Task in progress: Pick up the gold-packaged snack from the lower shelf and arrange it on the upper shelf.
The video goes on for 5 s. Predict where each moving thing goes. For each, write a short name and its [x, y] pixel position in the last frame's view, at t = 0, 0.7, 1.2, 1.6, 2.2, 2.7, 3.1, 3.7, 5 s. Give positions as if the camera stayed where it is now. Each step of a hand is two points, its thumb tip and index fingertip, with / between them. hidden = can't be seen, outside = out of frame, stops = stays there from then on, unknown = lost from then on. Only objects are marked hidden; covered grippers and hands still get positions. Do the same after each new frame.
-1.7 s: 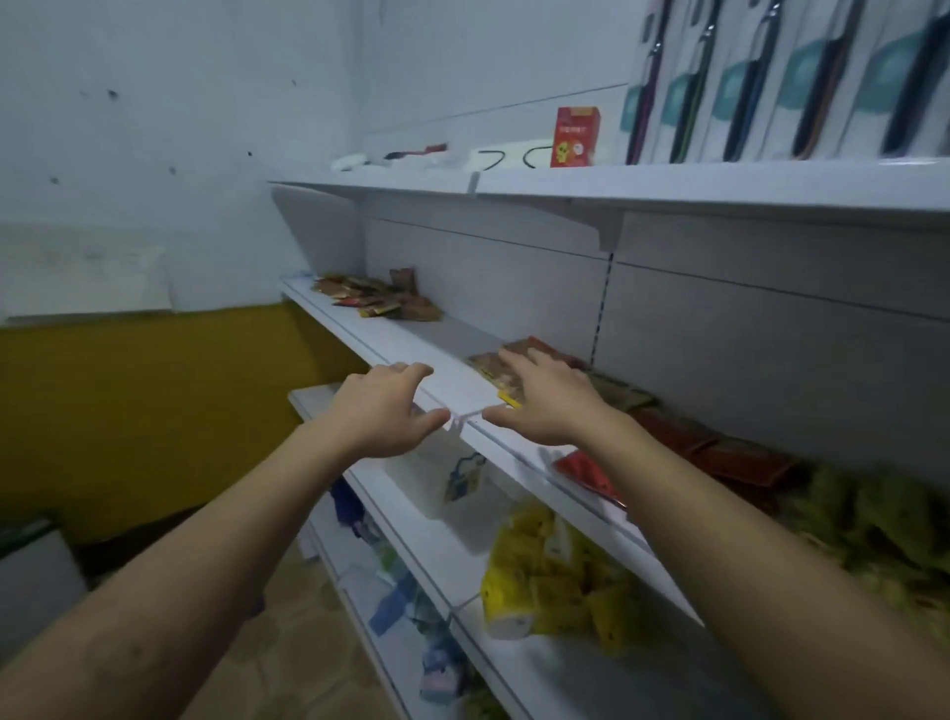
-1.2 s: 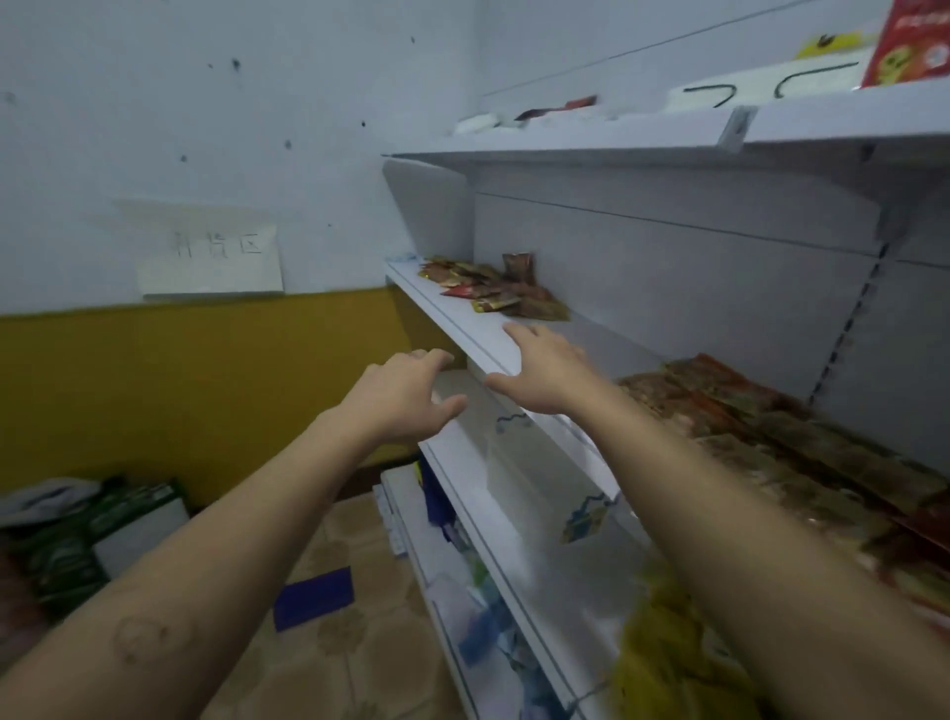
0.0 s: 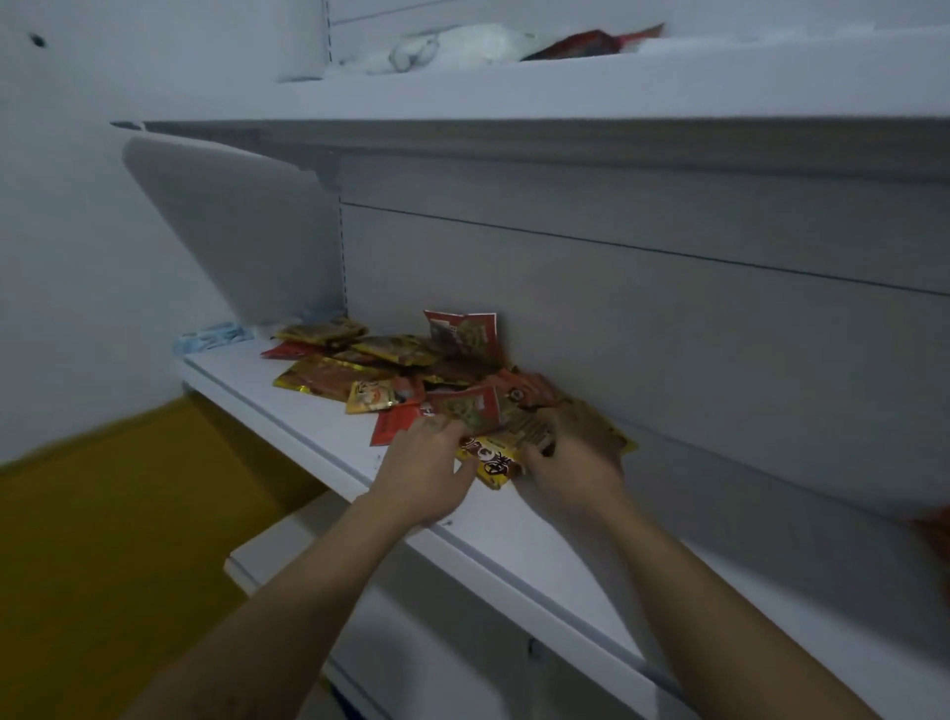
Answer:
yellow stick-snack packet: [500, 453] [496, 461] [487, 356] [408, 351] [359, 295] [334, 327] [396, 283] [458, 325] [483, 343]
yellow stick-snack packet: [398, 350] [398, 350] [398, 350] [391, 351] [380, 351] [373, 356] [371, 357] [420, 341] hidden
yellow stick-snack packet: [322, 331] [322, 331] [322, 331] [322, 331] [322, 331] [296, 328] [373, 289] [441, 343] hidden
yellow stick-snack packet: hidden hidden hidden hidden hidden hidden [307, 326] [307, 326] [379, 296]
left hand: [477, 453]/[467, 431] [410, 398]/[393, 376] [384, 374]/[385, 346] [366, 362]/[378, 340] [343, 349]/[355, 337] [346, 342]/[344, 340] [342, 346]/[339, 341] [408, 329]/[412, 312] [363, 300]/[368, 292]
right hand: [523, 447]/[535, 419] [465, 434]/[526, 396] [479, 323]/[500, 327] [391, 317]/[405, 324] [348, 270]/[367, 283] [319, 310]/[345, 315] [393, 263]/[404, 276] [461, 301]/[466, 317] [492, 319]/[502, 334]

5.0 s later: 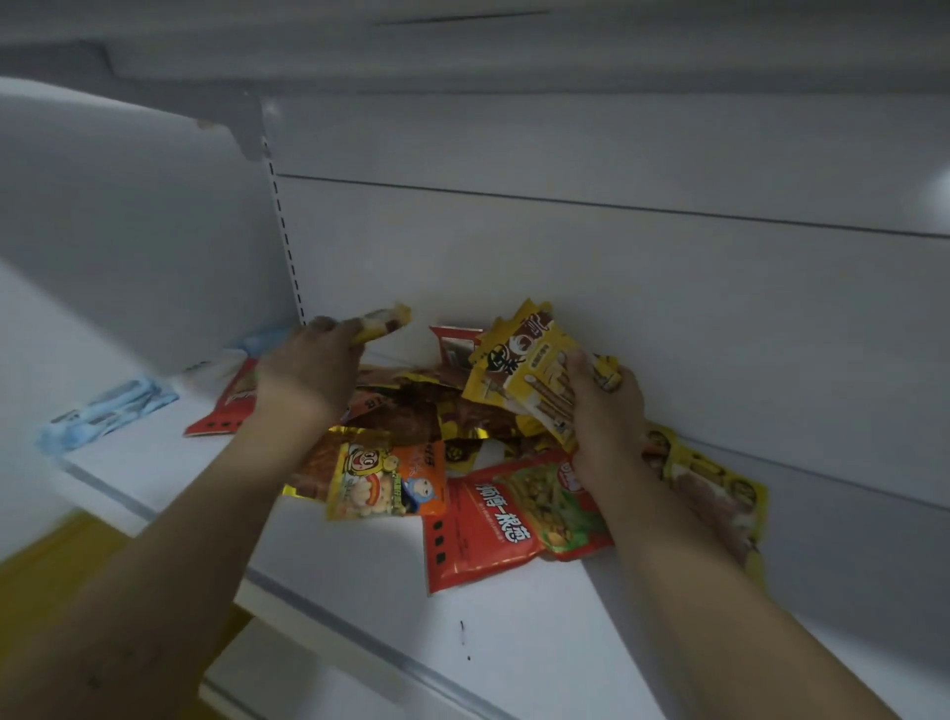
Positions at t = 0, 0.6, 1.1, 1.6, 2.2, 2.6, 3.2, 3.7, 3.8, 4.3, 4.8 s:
yellow stick-snack packet: [549, 379] [654, 378] outside outside outside outside outside outside outside hidden hidden
yellow stick-snack packet: [377, 324] [565, 353] hidden hidden hidden hidden hidden hidden hidden hidden hidden
left hand: [355, 335]/[357, 318] [564, 423]/[589, 412] [945, 515]/[850, 449] outside outside outside outside outside outside outside outside
right hand: [569, 347]/[576, 363] [672, 353]/[631, 381] outside outside outside outside outside outside outside unknown

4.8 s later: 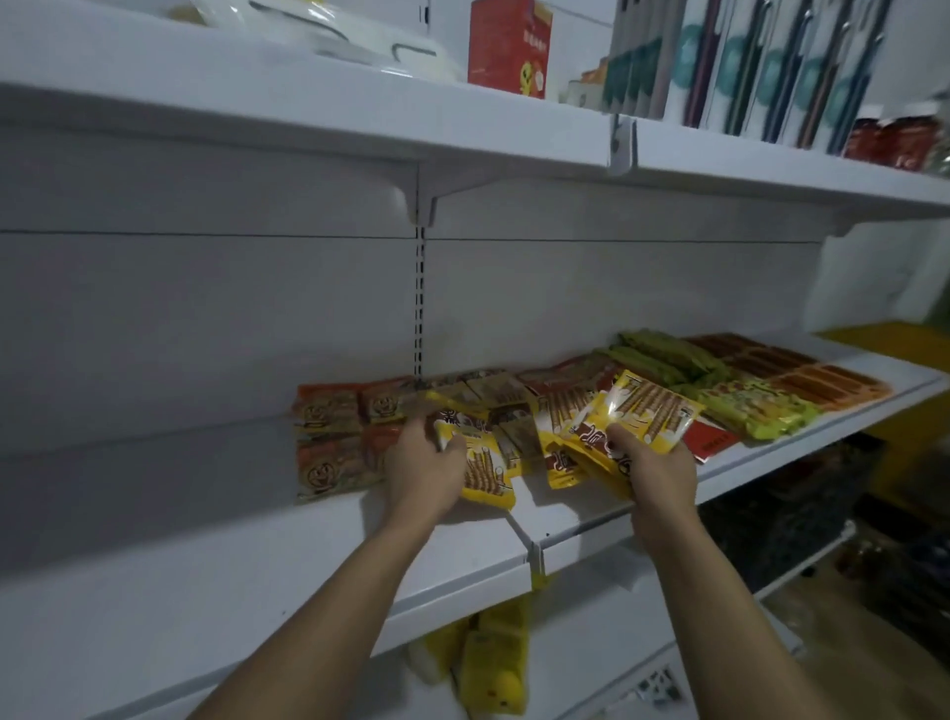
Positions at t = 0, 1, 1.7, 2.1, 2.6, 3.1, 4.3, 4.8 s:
yellow stick-snack packet: [635, 423] [597, 349] [581, 311] [622, 338] [596, 393] [585, 405] [548, 367] [498, 378]
left hand: [457, 434]/[447, 408] [509, 433]/[475, 433] [544, 397]/[532, 385] [521, 414]/[489, 386] [536, 466]/[506, 436] [525, 445]/[514, 432] [438, 370]/[413, 359] [462, 396]/[448, 374]
right hand: [609, 419]/[632, 417] [599, 356]/[577, 345] [572, 314]/[559, 318] [610, 346]/[602, 339] [586, 399]/[578, 394] [572, 411]/[566, 410] [550, 345]/[531, 347] [495, 391]/[476, 355]

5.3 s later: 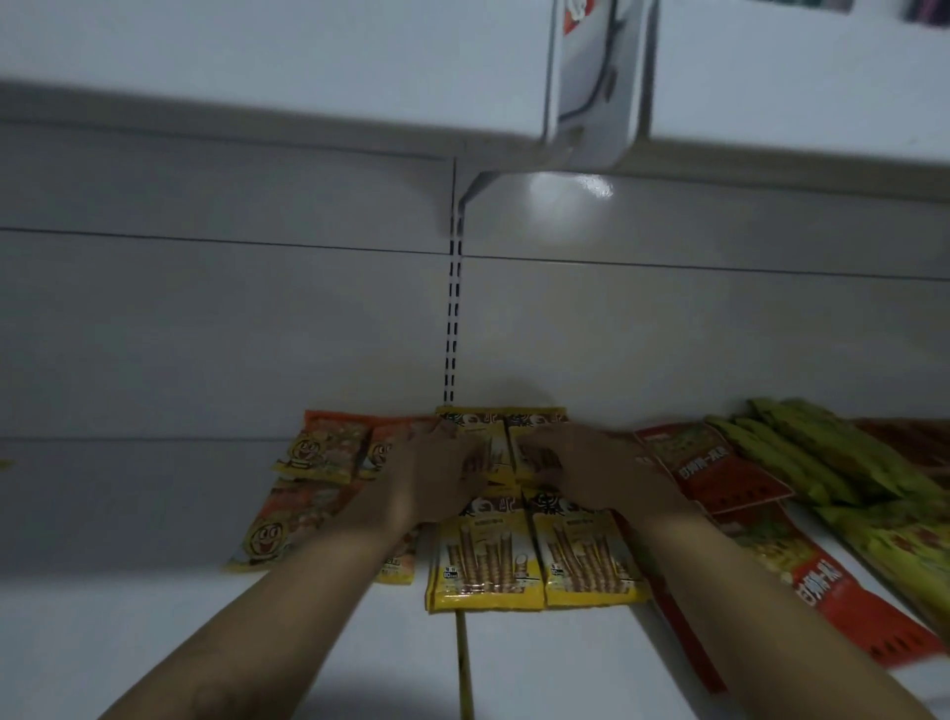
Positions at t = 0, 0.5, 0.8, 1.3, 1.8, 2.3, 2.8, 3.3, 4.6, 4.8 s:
left hand: [486, 470]/[481, 433] [524, 549]/[503, 488] [526, 527]/[507, 481] [311, 557]/[296, 502] outside outside outside outside outside outside
right hand: [535, 469]/[518, 430] [548, 542]/[533, 486] [543, 518]/[531, 457] [328, 527]/[329, 425] outside outside outside outside outside outside

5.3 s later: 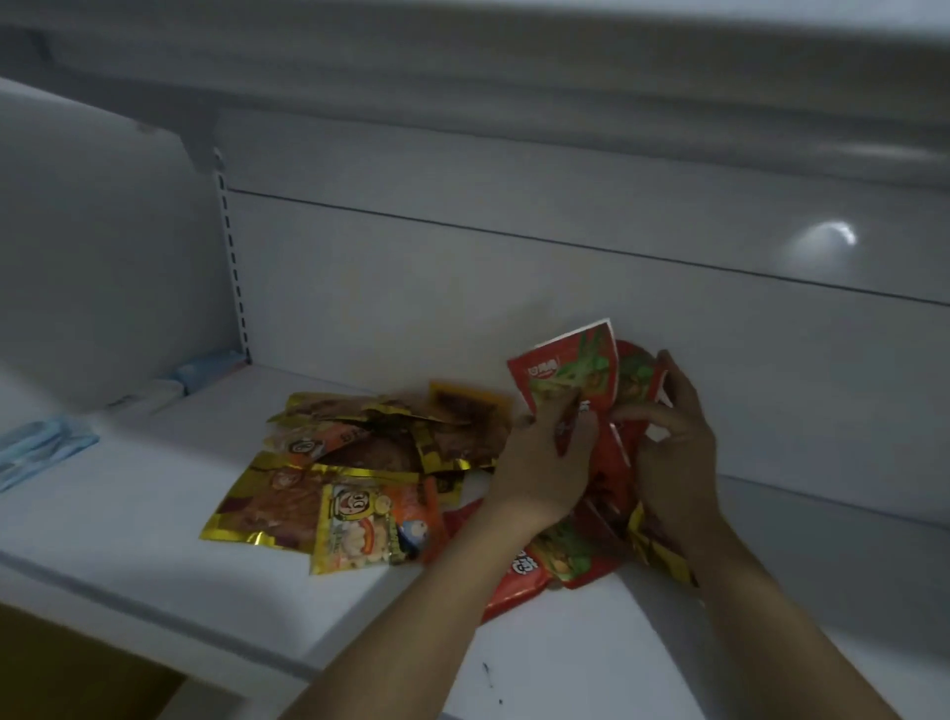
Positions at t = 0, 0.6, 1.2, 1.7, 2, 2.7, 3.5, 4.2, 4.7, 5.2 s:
red snack packet: [537, 558] [537, 558] [514, 527] [560, 431] [562, 454] [531, 412] outside outside outside outside
red snack packet: [570, 389] [513, 406] [438, 388] [487, 427] [511, 482] [517, 436] outside outside outside outside
red snack packet: [626, 423] [576, 421] [483, 367] [479, 382] [477, 391] [471, 414] [815, 502] outside outside outside
left hand: [590, 413]/[579, 384] [539, 428]/[490, 362] [467, 402]/[437, 362] [502, 408]/[527, 427] [558, 455]/[556, 450] [524, 416]/[496, 394] outside outside outside outside
right hand: [621, 418]/[608, 408] [568, 425]/[590, 363] [528, 539]/[482, 496] [583, 441]/[562, 405] [603, 458]/[557, 428] [534, 434]/[545, 407] outside outside outside outside

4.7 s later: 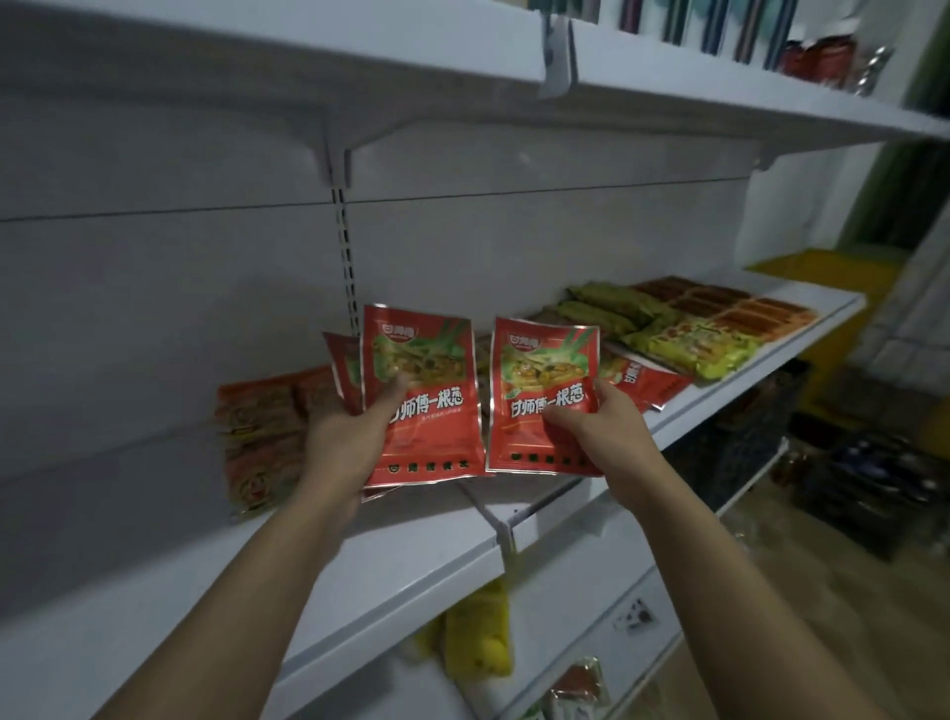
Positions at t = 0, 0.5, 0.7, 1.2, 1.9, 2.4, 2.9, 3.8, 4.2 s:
red snack packet: [543, 396] [679, 333] [665, 335] [656, 347] [734, 324] [734, 324] [734, 324] [734, 324] [723, 317]
red snack packet: [422, 396] [564, 357] [572, 361] [579, 368] [598, 350] [599, 384] [598, 385] [590, 378] [573, 386]
red snack packet: [346, 371] [502, 343] [511, 347] [524, 357] [538, 369] [543, 367] [576, 303] [578, 316] [584, 318]
left hand: [406, 373]/[398, 389] [545, 341]/[538, 355] [555, 343]/[543, 354] [563, 349]/[527, 353] [507, 348]/[514, 350] [513, 347]/[510, 347] [565, 334]/[546, 334] [619, 373]/[581, 357] [577, 351]/[535, 325]
right hand: [540, 404]/[555, 385] [664, 339]/[662, 329] [639, 340]/[630, 320] [627, 347]/[616, 334] [603, 343]/[592, 322] [592, 358]/[583, 333] [588, 292]/[582, 278] [582, 333]/[564, 328] [618, 361]/[595, 348]

